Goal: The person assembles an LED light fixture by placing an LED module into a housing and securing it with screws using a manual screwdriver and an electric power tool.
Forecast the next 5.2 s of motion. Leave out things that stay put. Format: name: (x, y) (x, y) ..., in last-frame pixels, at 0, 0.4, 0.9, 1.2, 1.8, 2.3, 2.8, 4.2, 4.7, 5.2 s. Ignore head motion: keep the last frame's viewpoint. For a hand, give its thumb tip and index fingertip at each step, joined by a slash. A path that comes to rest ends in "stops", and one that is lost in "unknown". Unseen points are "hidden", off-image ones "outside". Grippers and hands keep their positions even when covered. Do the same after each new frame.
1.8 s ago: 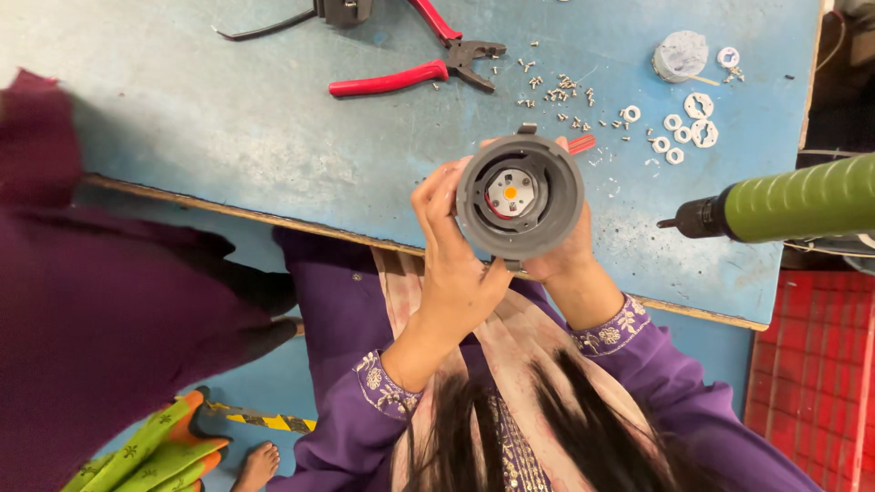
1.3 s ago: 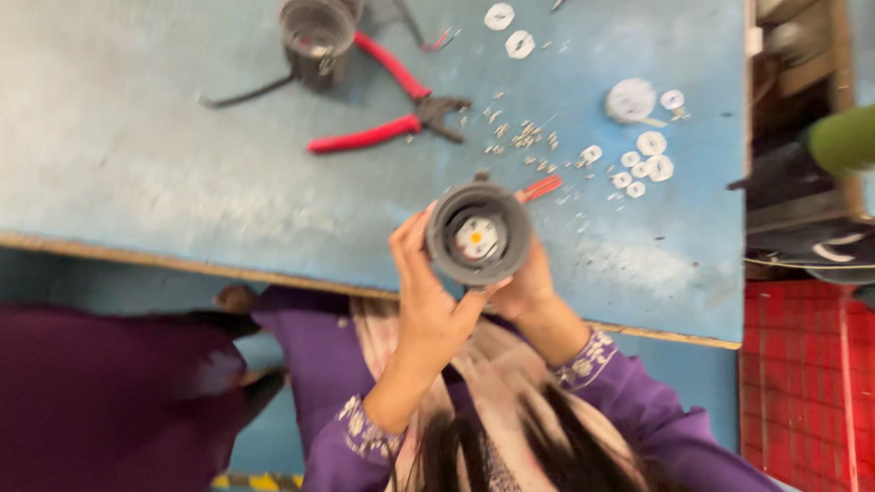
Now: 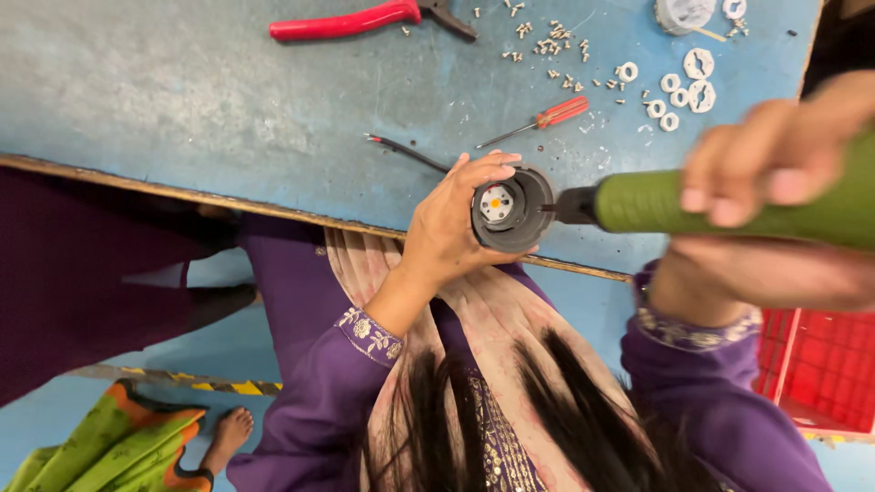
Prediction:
green electric screwdriver: (725, 202) (673, 166) (661, 157) (659, 155) (654, 154) (642, 154) (633, 162) (650, 208) (710, 212) (805, 226)
left hand: (537, 247)/(509, 165) (523, 235)/(504, 156) (524, 239)/(501, 155) (517, 245)/(502, 159) (515, 245)/(502, 159) (517, 246)/(505, 162) (513, 262)/(502, 157) (515, 250)/(494, 158) (414, 241)/(309, 107) (166, 5)/outside
right hand: outside/(824, 135) (818, 253)/(704, 110) (813, 230)/(692, 99) (813, 219)/(710, 81) (806, 213)/(723, 93) (788, 210)/(705, 90) (782, 203)/(660, 95) (828, 287)/(730, 142) (866, 252)/(807, 222) outside/(856, 205)

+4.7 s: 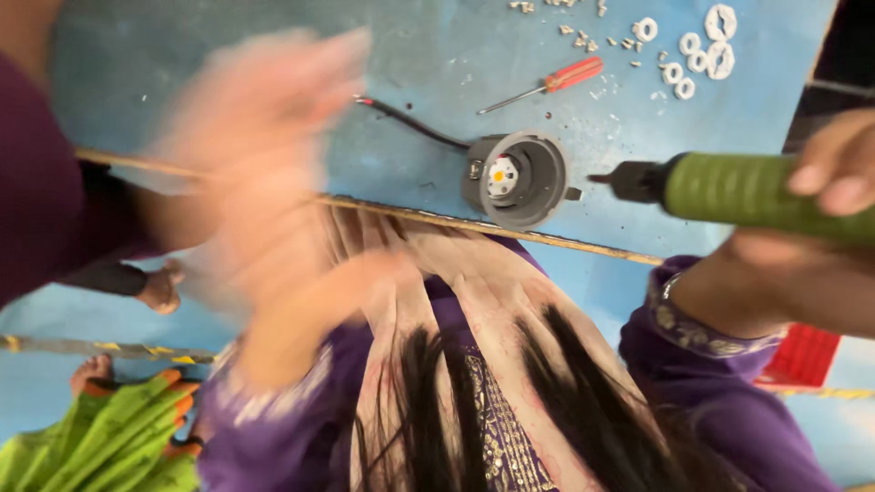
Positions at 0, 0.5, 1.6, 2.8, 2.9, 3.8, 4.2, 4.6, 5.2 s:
grey LED light housing with cable: (520, 179) (520, 179) (520, 179) (527, 184) (532, 181) (541, 181) (543, 180) stops
green electric screwdriver: (759, 190) (861, 209) outside outside outside outside outside hidden hidden
red-handled manual screwdriver: (562, 79) (562, 79) (562, 79) (730, 235) (672, 235) (636, 179) (607, 124) (648, 165) (622, 177)
left hand: (419, 220)/(283, 46) outside outside (525, 219)/(521, 129) (532, 216)/(523, 127) (536, 218)/(517, 127) stops
right hand: outside/(873, 206) outside (737, 111)/(817, 88) (744, 237)/(772, 211) (681, 236)/(720, 209) (631, 169)/(653, 147) (597, 98)/(618, 86) (663, 145)/(672, 121) (627, 170)/(641, 142)

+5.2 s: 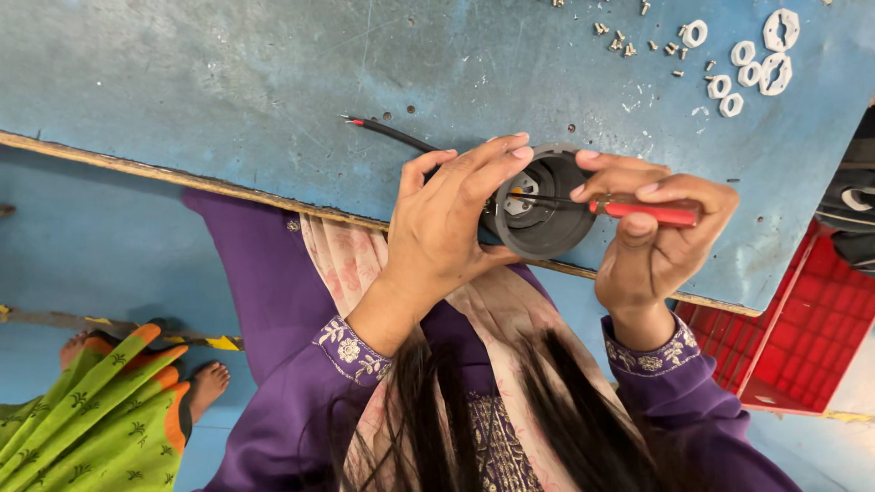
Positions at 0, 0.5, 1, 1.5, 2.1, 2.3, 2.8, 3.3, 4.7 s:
red-handled manual screwdriver: (632, 210) (619, 158) (658, 171) (650, 184) (663, 183) (649, 178) (624, 185) (628, 197) (634, 175)
left hand: (539, 241)/(516, 155) (534, 247)/(516, 157) (511, 254)/(515, 180) (489, 227)/(490, 205) (502, 233)/(500, 215) (501, 235)/(500, 217) (502, 233)/(500, 216) (497, 236)/(498, 216) (492, 238)/(497, 209)
right hand: (639, 218)/(658, 184) (624, 159)/(640, 145) (666, 175)/(670, 149) (614, 200)/(648, 172) (636, 214)/(664, 175) (628, 209)/(662, 179) (566, 207)/(640, 180) (576, 198)/(643, 189) (587, 189)/(647, 169)

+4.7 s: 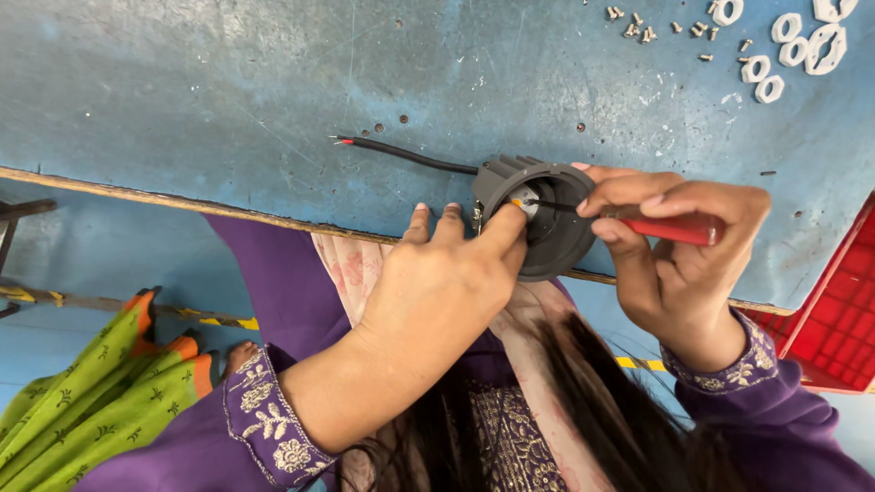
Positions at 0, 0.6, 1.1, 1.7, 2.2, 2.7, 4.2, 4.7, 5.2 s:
red-handled manual screwdriver: (649, 225) (645, 241) (690, 240) (656, 276) (632, 252) (617, 273) (649, 249) (631, 238) (630, 214)
left hand: (492, 263)/(497, 230) (489, 266)/(489, 245) (488, 270)/(492, 249) (487, 273)/(483, 249) (490, 273)/(486, 245) (485, 275)/(480, 253) (483, 283)/(486, 251) (486, 277)/(489, 240) (495, 278)/(491, 246)
right hand: (598, 214)/(670, 200) (595, 234)/(669, 218) (649, 219)/(716, 203) (595, 258)/(667, 231) (581, 247)/(655, 220) (571, 252)/(649, 252) (614, 255)/(674, 227) (582, 235)/(662, 210) (611, 223)/(643, 182)

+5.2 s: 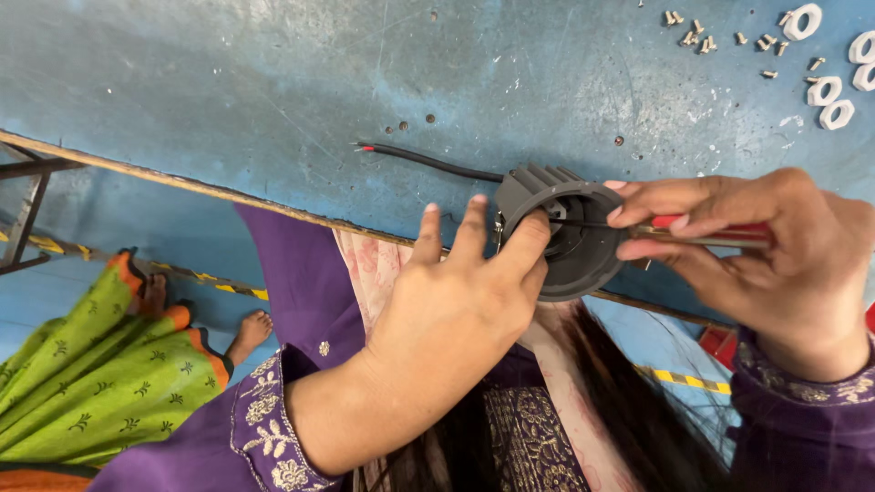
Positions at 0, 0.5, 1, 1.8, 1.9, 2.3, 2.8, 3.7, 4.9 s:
red-handled manual screwdriver: (677, 231) (675, 249) (683, 231) (674, 247) (673, 249) (673, 228) (683, 261) (703, 252) (673, 269)
left hand: (519, 286)/(517, 251) (516, 287)/(516, 254) (514, 281)/(528, 238) (505, 284)/(521, 241) (506, 285)/(521, 242) (504, 281)/(520, 234) (511, 279)/(519, 233) (513, 273)/(517, 242) (516, 267)/(522, 235)
right hand: (653, 238)/(697, 197) (637, 247)/(675, 215) (641, 232)/(698, 201) (628, 253)/(682, 212) (623, 256)/(676, 216) (636, 238)/(684, 196) (634, 266)/(693, 241) (634, 243)/(728, 222) (610, 242)/(701, 251)

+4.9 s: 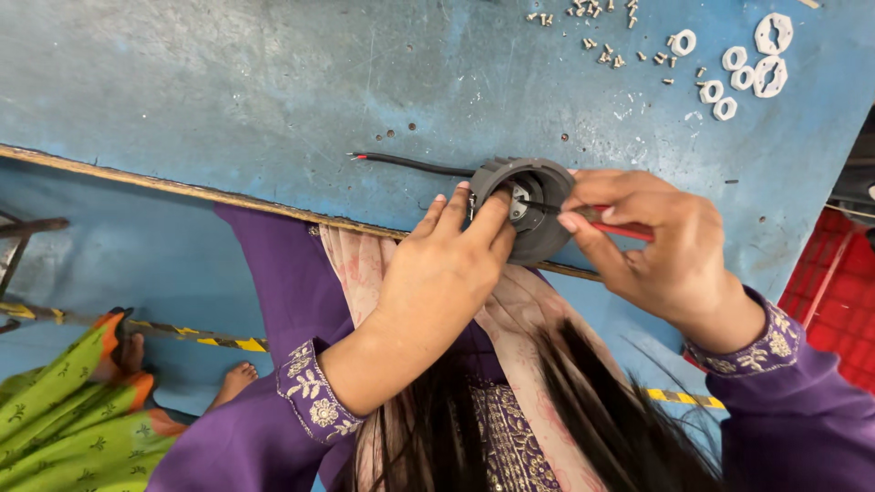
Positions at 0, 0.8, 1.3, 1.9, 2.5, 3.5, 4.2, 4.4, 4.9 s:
red-handled manual screwdriver: (608, 223) (613, 205) (641, 208) (624, 219) (607, 238) (608, 244) (666, 238) (739, 234) (617, 247)
left hand: (490, 247)/(494, 221) (493, 245)/(495, 217) (487, 253)/(494, 221) (491, 260)/(492, 232) (488, 259)/(489, 234) (492, 262)/(490, 240) (497, 265)/(498, 239) stops
right hand: (562, 212)/(624, 201) (568, 199)/(622, 180) (589, 207)/(656, 182) (580, 215)/(644, 193) (563, 216)/(622, 206) (562, 226)/(604, 228) (623, 222)/(705, 215) (702, 214)/(836, 199) (573, 249)/(645, 225)

